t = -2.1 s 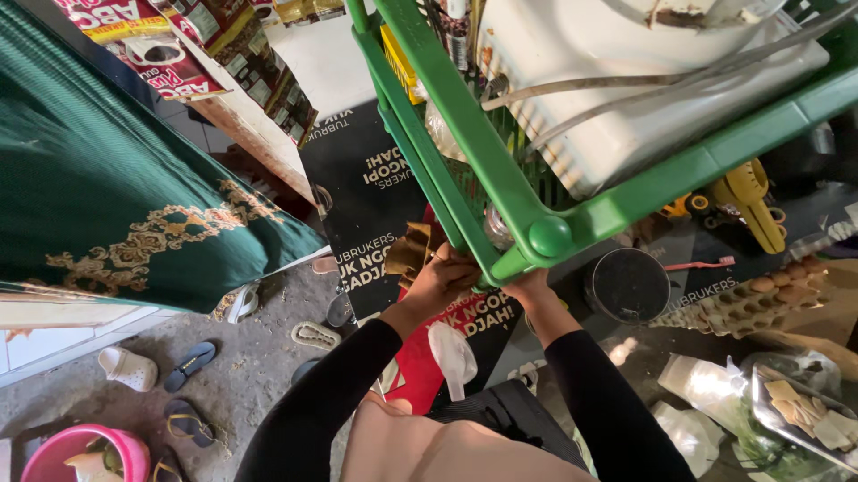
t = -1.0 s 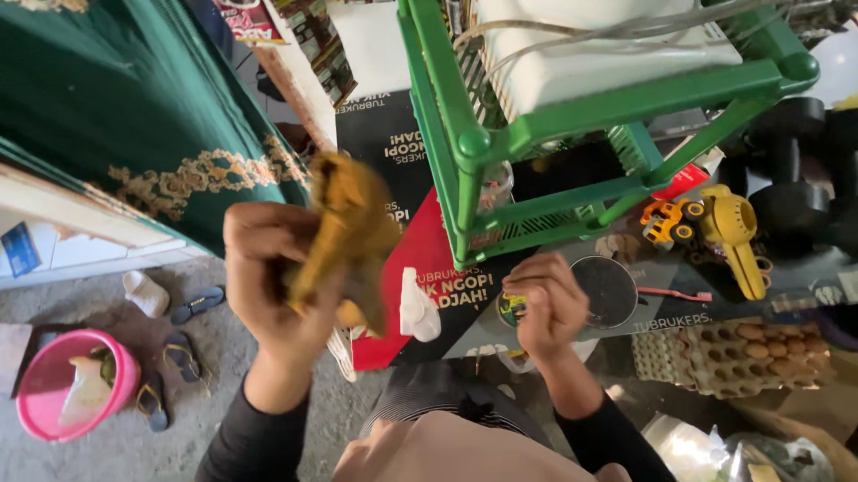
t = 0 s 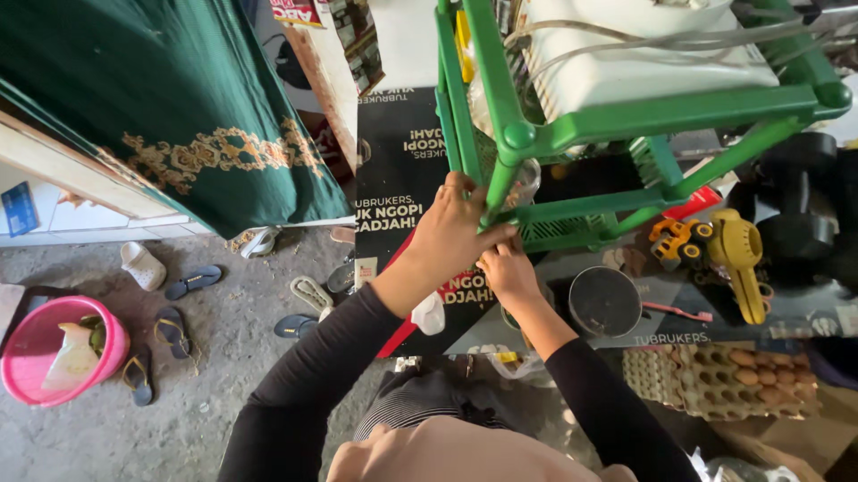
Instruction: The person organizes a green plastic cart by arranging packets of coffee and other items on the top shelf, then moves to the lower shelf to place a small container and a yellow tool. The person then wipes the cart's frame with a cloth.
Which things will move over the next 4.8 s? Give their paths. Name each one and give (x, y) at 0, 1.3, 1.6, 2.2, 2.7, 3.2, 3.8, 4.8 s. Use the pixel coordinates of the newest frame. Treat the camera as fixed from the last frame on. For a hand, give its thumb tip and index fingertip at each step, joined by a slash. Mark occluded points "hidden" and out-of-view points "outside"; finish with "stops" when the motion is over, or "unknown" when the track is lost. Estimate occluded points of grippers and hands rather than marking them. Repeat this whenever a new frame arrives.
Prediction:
mustard-brown cloth: hidden (524, 276) (527, 320) (511, 288) (498, 261) (488, 263) (512, 331) (514, 312)
left hand: (511, 233)/(499, 193) (502, 217)/(488, 203) stops
right hand: (480, 267)/(482, 252) (496, 257)/(515, 244) (486, 259)/(487, 252) (478, 270)/(473, 259) (499, 279)/(482, 262) (489, 280)/(477, 265) (482, 265)/(487, 258) (478, 236)/(485, 216)

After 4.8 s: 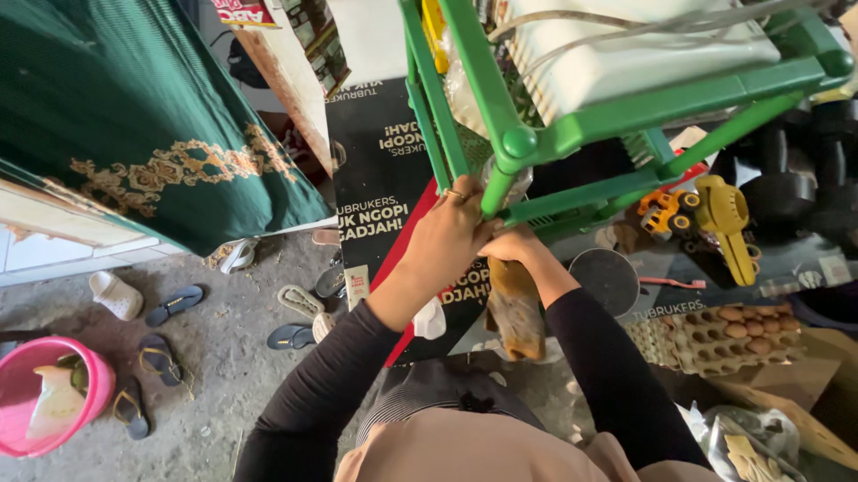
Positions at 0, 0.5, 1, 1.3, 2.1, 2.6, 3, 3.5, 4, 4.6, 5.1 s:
mustard-brown cloth: (515, 305) (562, 255) (495, 251) (492, 265) (471, 278) (236, 110) (412, 92) (400, 5) (409, 36) (396, 46) (414, 0)
left hand: (498, 223)/(487, 204) (487, 243)/(482, 203) (479, 241)/(478, 200) (480, 242)/(479, 201) (484, 359)/(485, 270) (291, 115)/(263, 82) (406, 56)/(392, 21) (417, 11)/(418, 10) (405, 38)/(389, 15) (451, 12)/(449, 9) (425, 15)/outside
right hand: (471, 232)/(476, 211) (596, 207)/(612, 181) (486, 234)/(498, 216) (481, 258)/(492, 248) (479, 310)/(473, 287) (577, 211)/(570, 195) (529, 216)/(534, 192) (534, 220)/(533, 212) (531, 219)/(535, 215) (539, 225)/(537, 213) (539, 224)/(537, 219)

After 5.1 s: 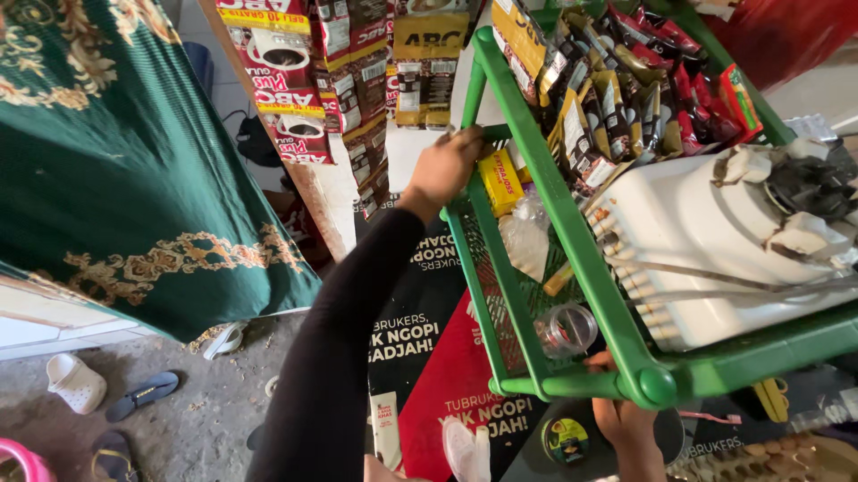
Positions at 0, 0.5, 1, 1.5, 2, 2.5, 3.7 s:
mustard-brown cloth: (463, 139) (432, 252) (455, 240) (421, 239) (425, 250) (434, 278) (448, 356)
left hand: (472, 153)/(482, 138) (417, 233)/(412, 218) (448, 257)/(454, 231) (462, 212)/(460, 189) (468, 217)/(462, 215) (466, 277)/(471, 257) (475, 385)/(506, 372)
right hand: (595, 369)/(593, 363) (595, 368)/(594, 360) (600, 371)/(598, 369) (598, 374)/(595, 371) (609, 382)/(604, 378) (611, 373)/(604, 372) (604, 353)/(601, 352)

